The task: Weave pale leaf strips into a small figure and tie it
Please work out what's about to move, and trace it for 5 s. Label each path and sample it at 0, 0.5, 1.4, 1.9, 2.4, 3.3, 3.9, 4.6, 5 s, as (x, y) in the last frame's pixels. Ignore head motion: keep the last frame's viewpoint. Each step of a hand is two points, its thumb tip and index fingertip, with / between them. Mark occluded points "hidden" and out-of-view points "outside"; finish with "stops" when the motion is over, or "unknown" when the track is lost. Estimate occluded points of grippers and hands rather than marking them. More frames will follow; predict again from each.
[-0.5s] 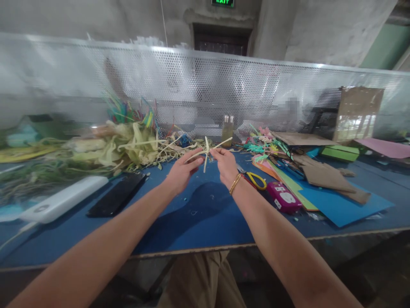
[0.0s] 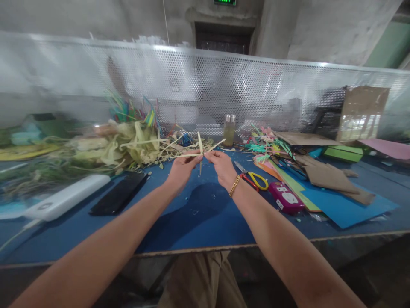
pale woven leaf strips: (202, 154) (200, 157) (203, 156) (203, 157) (202, 159) (207, 165) stops
left hand: (205, 158)/(204, 154) (205, 159)/(203, 160) (206, 162)/(204, 156) (205, 160)/(203, 160) (203, 159)/(200, 166) (209, 167)/(208, 169) stops
right hand: (204, 153)/(207, 157) (204, 155)/(206, 160) (209, 150)/(211, 156) (212, 146)/(210, 154) (216, 158)/(210, 161) (200, 168)/(200, 171) stops

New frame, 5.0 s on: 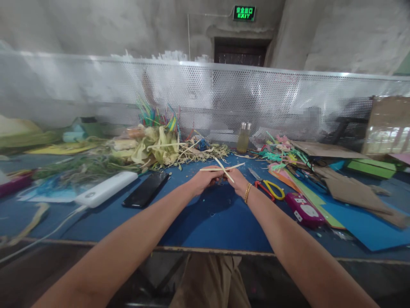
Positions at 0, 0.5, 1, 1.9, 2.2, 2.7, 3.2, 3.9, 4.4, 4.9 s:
left hand: (227, 172)/(225, 175) (227, 173)/(224, 174) (227, 173)/(224, 175) (227, 173)/(225, 174) (227, 173)/(225, 174) (228, 174)/(225, 174) (225, 171)/(224, 171) (223, 166)/(221, 169) (222, 166)/(221, 166) (221, 169)/(216, 171)
right hand: (217, 172)/(218, 175) (217, 172)/(218, 176) (217, 171)/(218, 176) (217, 172)/(218, 176) (217, 171)/(218, 176) (217, 171)/(218, 175) (219, 171)/(219, 173) (219, 171)/(220, 173) (222, 161)/(223, 164) (221, 164)/(224, 169)

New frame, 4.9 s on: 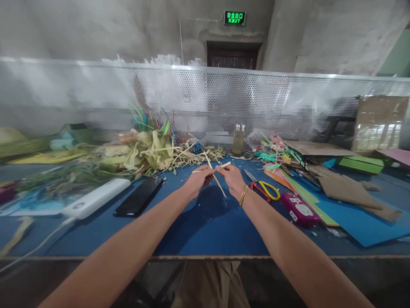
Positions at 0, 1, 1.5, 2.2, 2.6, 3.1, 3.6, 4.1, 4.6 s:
pale woven leaf strips: (213, 171) (213, 163) (217, 163) (217, 167) (215, 166) (213, 170) (217, 165) (214, 162) (214, 167)
left hand: (216, 171)/(211, 174) (217, 170)/(211, 164) (217, 167)/(213, 165) (221, 172)/(221, 174) (217, 165)/(214, 168) (217, 172)/(215, 172) (218, 170)/(214, 165) (217, 166)/(215, 166) (217, 166)/(214, 168)
right hand: (216, 166)/(219, 171) (226, 158)/(230, 165) (232, 156)/(235, 162) (218, 162)/(215, 165) (218, 162)/(218, 163) (217, 164)/(217, 169) (221, 160)/(222, 166) (219, 161)/(219, 164) (217, 163)/(220, 168)

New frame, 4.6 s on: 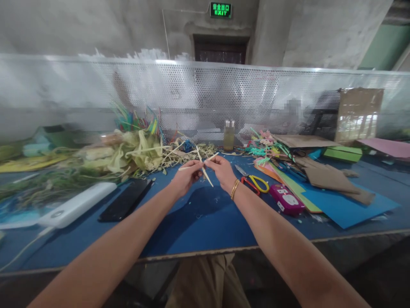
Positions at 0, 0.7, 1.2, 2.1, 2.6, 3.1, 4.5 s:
left hand: (205, 164)/(202, 166) (206, 168)/(202, 170) (204, 165)/(201, 163) (202, 172)/(204, 170) (206, 170)/(204, 172) (207, 172)/(203, 173) (205, 165)/(204, 166)

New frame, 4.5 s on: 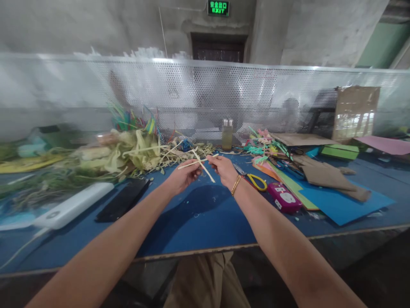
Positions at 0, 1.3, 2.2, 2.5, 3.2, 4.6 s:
left hand: (202, 165)/(202, 165) (200, 163)/(198, 162) (197, 161)/(194, 159) (196, 160)/(194, 160) stops
right hand: (206, 156)/(210, 162) (199, 162)/(201, 166) stops

